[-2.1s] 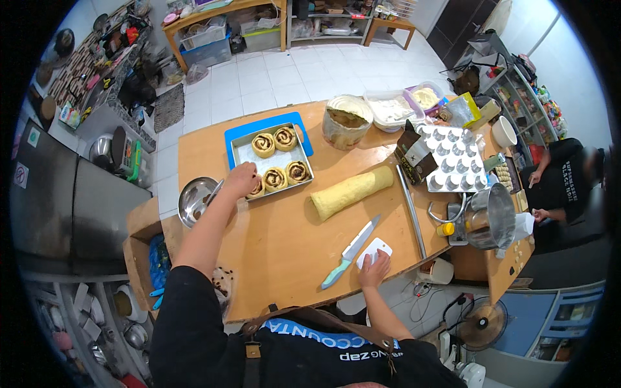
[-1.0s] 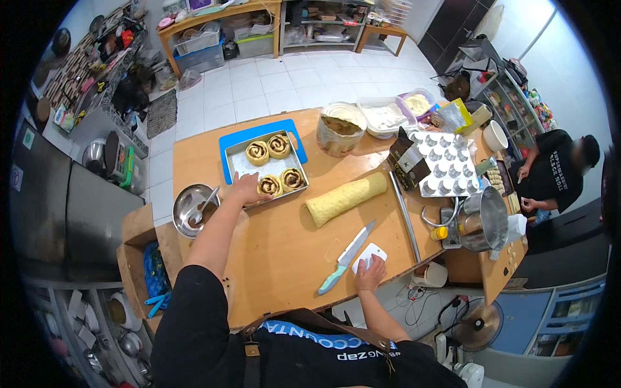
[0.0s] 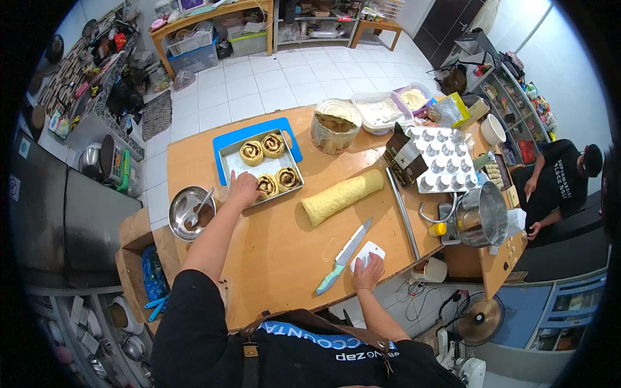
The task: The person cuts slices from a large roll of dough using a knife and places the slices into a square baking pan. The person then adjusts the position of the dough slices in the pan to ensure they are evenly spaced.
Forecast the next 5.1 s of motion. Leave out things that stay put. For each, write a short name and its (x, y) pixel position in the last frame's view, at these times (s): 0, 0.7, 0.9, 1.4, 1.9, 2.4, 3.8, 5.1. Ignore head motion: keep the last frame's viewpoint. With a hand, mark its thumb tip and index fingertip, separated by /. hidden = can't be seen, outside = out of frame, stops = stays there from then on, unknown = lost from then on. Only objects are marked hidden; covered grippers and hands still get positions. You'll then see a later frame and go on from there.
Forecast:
left hand: (260, 197)/(254, 185) (257, 192)/(255, 188) (255, 193)/(252, 185) (258, 199)/(244, 174) (249, 211)/(238, 182) (263, 214)/(248, 186) (275, 189)/(255, 162) (266, 180)/(256, 162)

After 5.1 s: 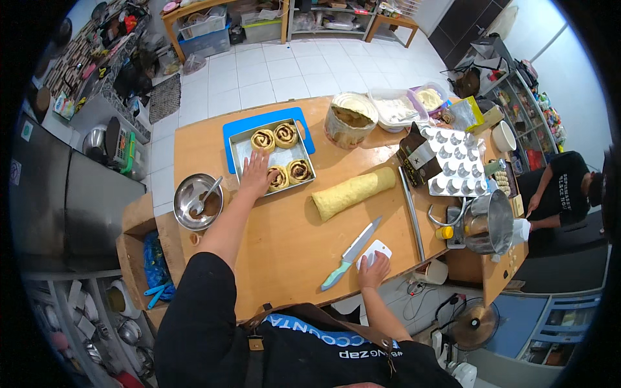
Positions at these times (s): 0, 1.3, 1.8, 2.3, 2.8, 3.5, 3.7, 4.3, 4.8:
left hand: (274, 171)/(265, 152) (275, 201)/(259, 175) (277, 202)/(255, 166) (270, 214)/(241, 180) (282, 277)/(268, 257) (289, 282)/(273, 260) stops
right hand: (363, 257)/(378, 251) (362, 257)/(376, 252) (362, 257)/(376, 251) (364, 256)/(378, 251) (299, 225)/(293, 203) (257, 193)/(247, 190) (258, 195)/(252, 192) (252, 185)/(247, 181) (261, 154)/(253, 143)

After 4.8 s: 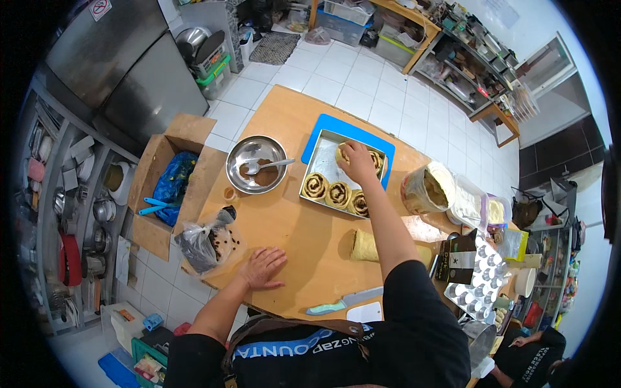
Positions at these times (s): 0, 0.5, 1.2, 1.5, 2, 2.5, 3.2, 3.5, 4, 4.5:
right hand: (339, 164)/(339, 149) (343, 172)/(334, 154) (337, 166)/(337, 137) (347, 171)/(338, 143) (339, 169)/(334, 142) (350, 161)/(358, 138) (347, 170)/(363, 145) (338, 169)/(349, 143) (349, 264)/(356, 262) (326, 297)/(335, 296)

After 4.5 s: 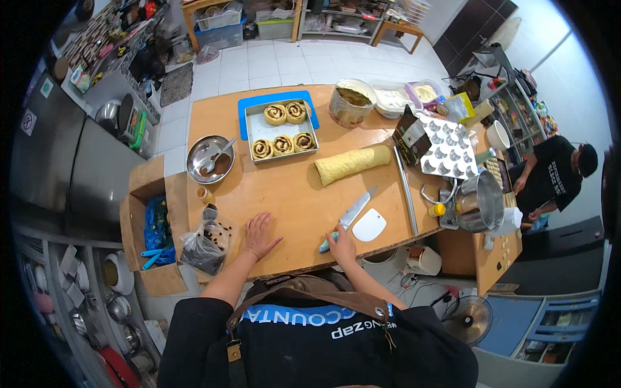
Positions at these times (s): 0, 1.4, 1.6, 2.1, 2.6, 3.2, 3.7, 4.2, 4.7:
knife with mint-green handle: (347, 219) (342, 186) (342, 186) (343, 184) (342, 183) (343, 182) (341, 182) (339, 183) (337, 186)
left hand: (281, 239)/(270, 215) (332, 192)/(323, 155) (330, 191)/(321, 162) (325, 192)/(313, 157) (325, 189)/(315, 163) (326, 189)/(316, 163) (331, 189)/(320, 159) stops
right hand: (329, 234)/(337, 230) (346, 211)/(352, 207) (345, 211)/(352, 209) (347, 210)/(354, 209) (346, 210)/(352, 208) (347, 209)/(353, 207) (348, 208)/(352, 206) (345, 206)/(348, 204) (341, 208)/(344, 205)

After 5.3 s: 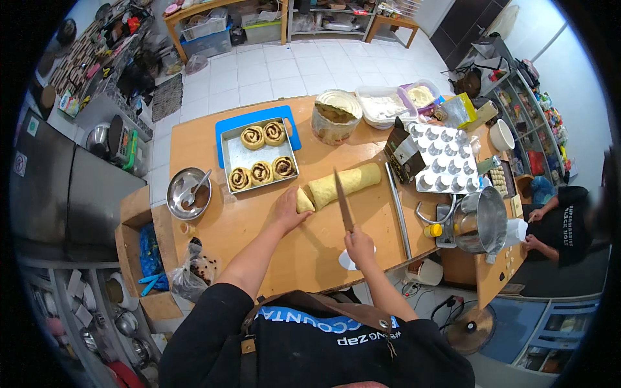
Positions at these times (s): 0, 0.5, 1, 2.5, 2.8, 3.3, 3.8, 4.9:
square metal baking pan: (259, 155) (259, 155) (259, 155) (259, 155) (259, 155) (259, 155) (261, 173) (283, 267)
knife with mint-green handle: (345, 210) (370, 236) (364, 229) stops
spiral dough slice: (304, 201) (304, 199) (295, 206) (248, 144) (246, 146) (243, 151) (243, 151) (271, 228)
left hand: (313, 216)/(299, 186) (311, 214)/(300, 185) (296, 224)/(273, 194) (275, 265)/(259, 241) (276, 265)/(260, 241) (275, 266)/(260, 241) (265, 260)/(250, 236) (271, 257)/(255, 227)
right hand: (345, 235)/(351, 232) (364, 240)/(367, 241) (314, 228)/(316, 204) (236, 153)/(238, 134) (237, 157)/(235, 133) (275, 184)/(274, 191) (281, 192)/(280, 191) (316, 270)/(321, 269)

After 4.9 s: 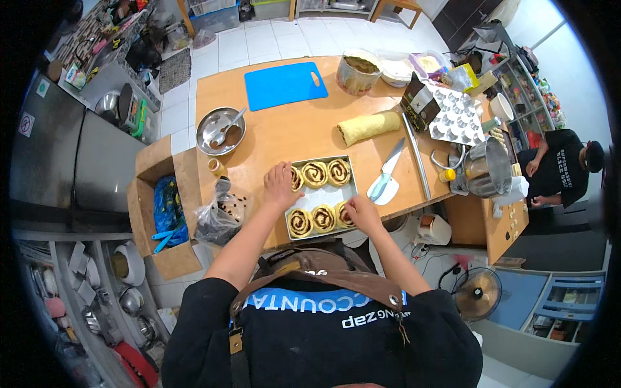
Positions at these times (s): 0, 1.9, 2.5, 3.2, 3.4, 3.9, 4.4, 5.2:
left hand: (300, 195)/(286, 164) (296, 193)/(291, 167) (300, 193)/(300, 175) (303, 191)/(291, 164) (308, 202)/(294, 170) (304, 201)/(294, 170) (305, 196)/(297, 166) (310, 208)/(297, 176)
right hand: (345, 206)/(350, 205) (349, 183)/(349, 168) stops

